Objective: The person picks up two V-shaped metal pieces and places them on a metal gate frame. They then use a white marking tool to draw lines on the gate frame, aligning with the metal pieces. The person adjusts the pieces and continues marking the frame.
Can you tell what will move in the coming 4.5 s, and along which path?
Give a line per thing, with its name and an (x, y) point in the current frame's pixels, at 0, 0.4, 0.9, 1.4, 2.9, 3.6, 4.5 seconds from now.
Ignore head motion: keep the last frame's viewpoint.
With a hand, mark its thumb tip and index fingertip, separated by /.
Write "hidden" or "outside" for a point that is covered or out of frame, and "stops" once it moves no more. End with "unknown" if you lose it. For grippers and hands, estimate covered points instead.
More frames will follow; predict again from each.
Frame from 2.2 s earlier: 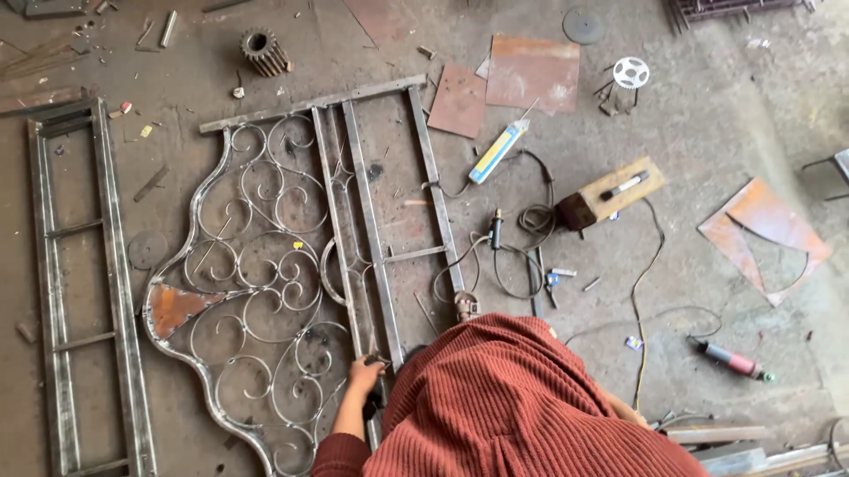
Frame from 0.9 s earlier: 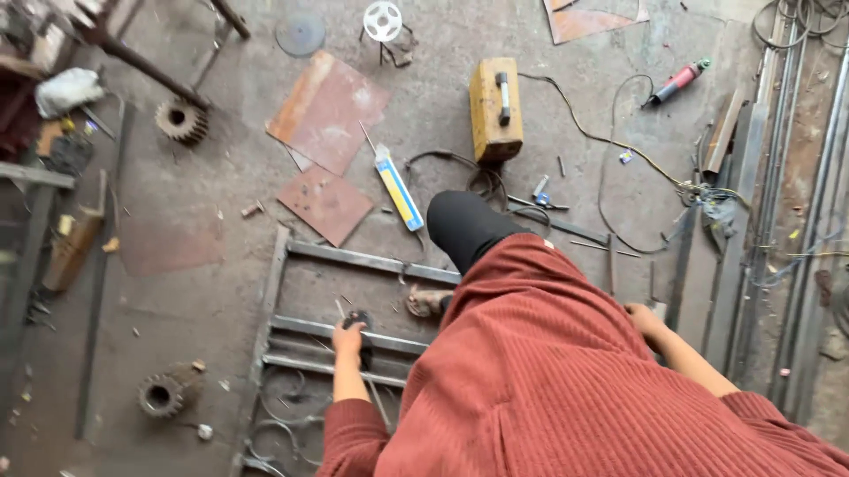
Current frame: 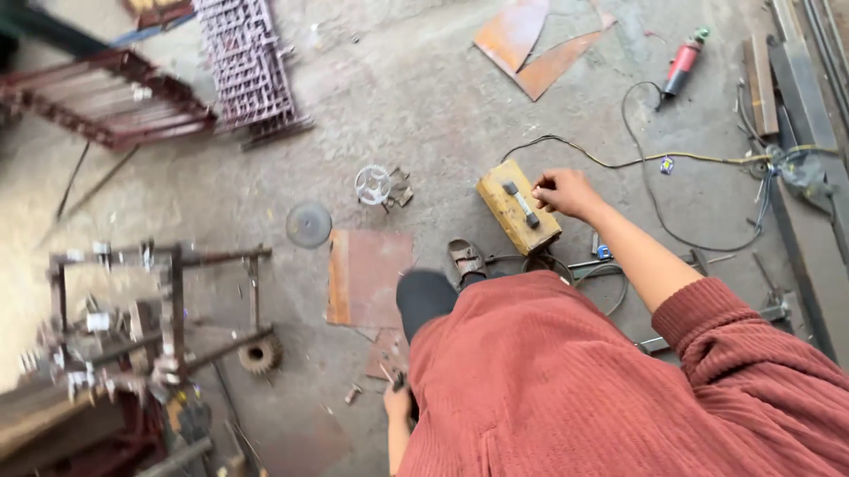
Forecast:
rusty metal sheet with V-shaped cutout: (533, 42) (533, 42) (533, 42) (533, 42) (385, 246) (275, 282) outside
black goggles bunched with a thin welding rod: (402, 391) (338, 231) (384, 36) hidden outside (508, 156) (675, 400)
left hand: (408, 368)/(404, 362) (353, 210)/(355, 201) (385, 39)/(385, 37) (395, 74)/(391, 72) outside (508, 184)/(517, 190) (664, 412)/(671, 415)
right hand: (541, 195)/(539, 195) (580, 222)/(576, 226) (531, 82)/(528, 84) (536, 52)/(526, 61) (349, 219)/(344, 220) (250, 300)/(247, 299) outside

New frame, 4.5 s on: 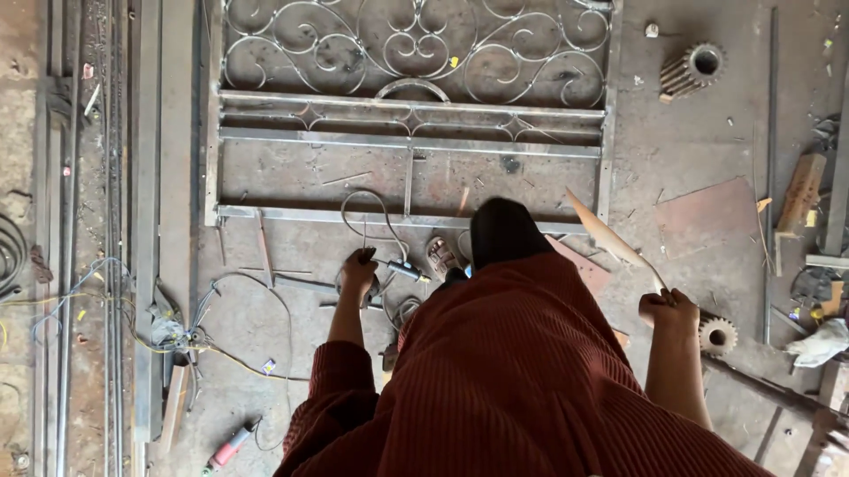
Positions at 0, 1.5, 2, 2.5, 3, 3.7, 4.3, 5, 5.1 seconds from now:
rusty metal sheet with V-shaped cutout: (613, 241) outside outside outside outside outside outside outside outside
black goggles bunched with a thin welding rod: (363, 269) (267, 55) (159, 5) (180, 1) (123, 41) outside outside outside outside
left hand: (377, 262)/(370, 249) (274, 50)/(280, 50) outside outside (139, 33)/(140, 39) outside outside outside outside
right hand: (671, 288)/(674, 291) outside outside outside outside outside outside outside outside

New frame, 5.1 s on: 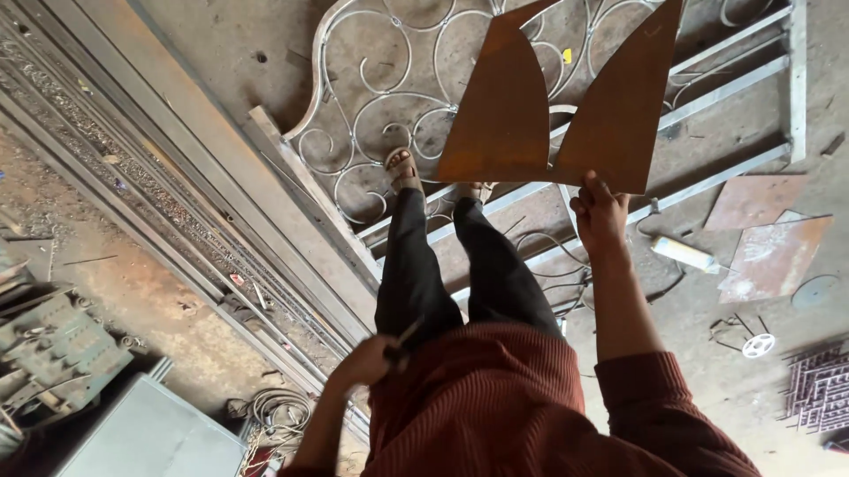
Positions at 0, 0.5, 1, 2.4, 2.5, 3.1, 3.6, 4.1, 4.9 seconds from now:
rusty metal sheet with V-shaped cutout: (550, 103) (461, 45) (455, 59) stops
black goggles bunched with a thin welding rod: (395, 352) (318, 140) (394, 102) (399, 81) (399, 74) (397, 84) stops
left hand: (402, 371)/(403, 365) (333, 141)/(325, 144) (404, 106)/(394, 101) (407, 81)/(400, 79) (408, 76)/(399, 74) (401, 85)/(396, 84) (395, 87)/(392, 84) stops
right hand: (590, 177)/(601, 182) (503, 93)/(508, 99) (486, 108)/(487, 112) (460, 79)/(463, 79) (467, 73)/(470, 73) (471, 74)/(475, 76) (447, 91)/(449, 81) (438, 99)/(440, 82) (438, 98)/(439, 84)

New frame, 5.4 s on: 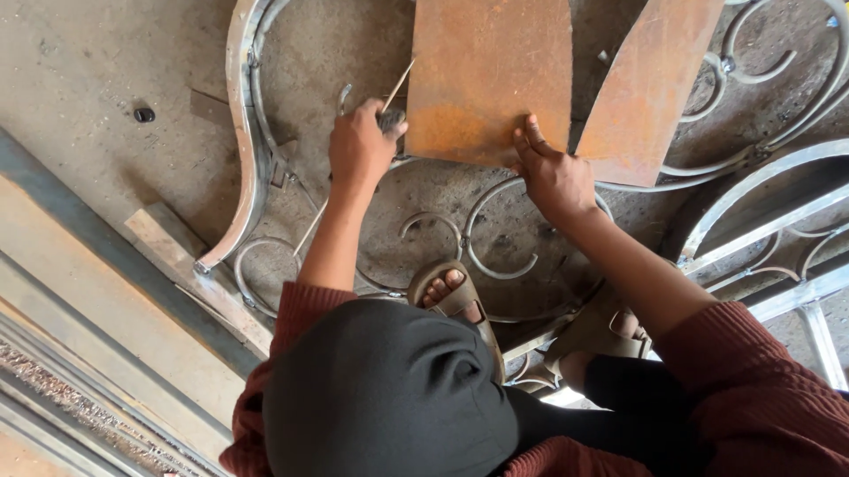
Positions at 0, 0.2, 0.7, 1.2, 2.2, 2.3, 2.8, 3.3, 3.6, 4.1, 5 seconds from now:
rusty metal sheet with V-shaped cutout: (548, 85) (546, 87) (547, 89) (549, 88) (542, 52) (546, 53) (546, 46) stops
black goggles bunched with a thin welding rod: (389, 122) (407, 120) (408, 121) (411, 122) (418, 108) (418, 109) (415, 108) (416, 107) (424, 103) stops
small white marking chalk: hidden hidden hidden hidden (587, 124) (587, 115) (582, 74) (577, 31) (574, 5) outside hidden
left hand: (409, 128)/(390, 114) (426, 128)/(409, 117) (426, 132)/(407, 119) (426, 131)/(404, 115) (490, 100)/(494, 30) (491, 108)/(495, 32) (494, 110)/(497, 28) (494, 107)/(497, 27) (491, 65)/(498, 24) (490, 58)/(496, 31) (491, 55)/(496, 29)
right hand: (514, 168)/(516, 132) (515, 173)/(514, 131) (517, 172)/(515, 132) (522, 168)/(516, 133) (564, 108)/(575, 120) (616, 55)/(614, 61) outside outside outside outside outside

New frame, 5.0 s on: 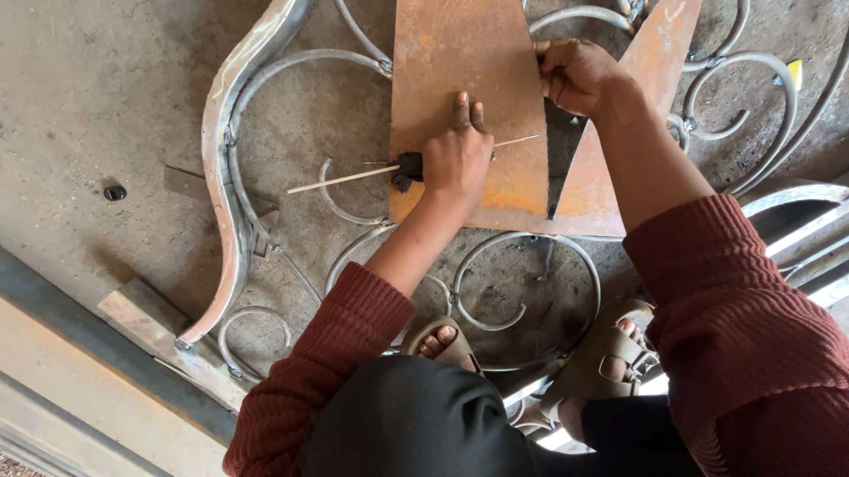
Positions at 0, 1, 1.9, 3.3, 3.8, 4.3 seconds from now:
rusty metal sheet with V-shaped cutout: (521, 110) (522, 113) (523, 117) (523, 121) (521, 130) (526, 134)
black goggles bunched with a thin welding rod: (407, 168) (407, 170) (409, 169) (407, 171) (398, 175) (380, 193)
left hand: (470, 126)/(474, 100) (472, 124)/(475, 100) (469, 127)/(475, 104) (474, 127)/(470, 105) (471, 174)/(471, 104) (453, 171)/(450, 118)
right hand: (543, 64)/(527, 58) (549, 52)/(526, 61) (562, 22)/(506, 71) (575, 42)/(595, 43) (595, 126)/(599, 119) (520, 221)/(520, 215)

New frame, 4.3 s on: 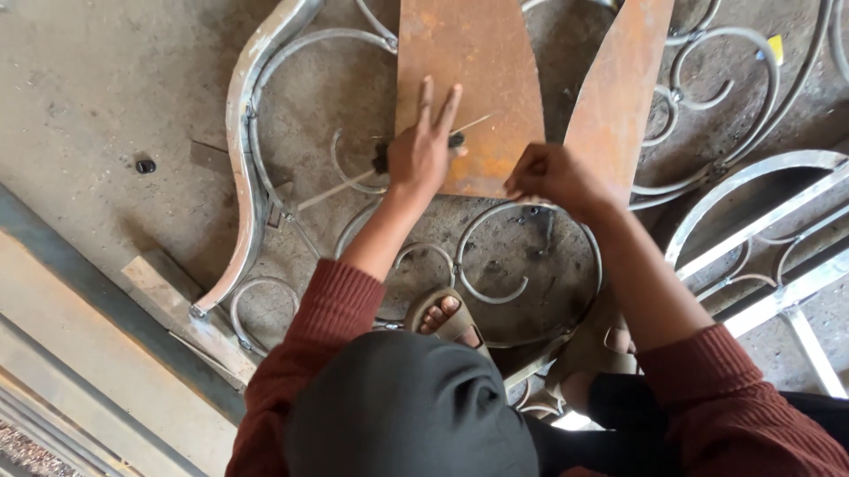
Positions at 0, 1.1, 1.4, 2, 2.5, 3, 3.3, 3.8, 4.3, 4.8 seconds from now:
rusty metal sheet with V-shaped cutout: (520, 99) (520, 96) (521, 99) (531, 114) (530, 108) (530, 103) (516, 103) (491, 103) (530, 110) (528, 105)
black goggles bunched with a thin welding rod: (386, 159) (399, 161) (401, 160) (445, 185) (421, 175) (417, 171) stops
left hand: (454, 140)/(450, 85) (428, 174)/(400, 163) (433, 177)/(407, 162) (458, 192)/(434, 189) (441, 183)/(423, 171) (440, 187)/(407, 168) stops
right hand: (516, 178)/(517, 174) (619, 146)/(638, 160) (597, 163)/(629, 170) (612, 157)/(654, 149) (650, 125)/(657, 141) (629, 130)/(643, 136) (599, 136)/(599, 153) (544, 143)/(552, 155) (647, 141)/(664, 142) (643, 148)/(679, 161)

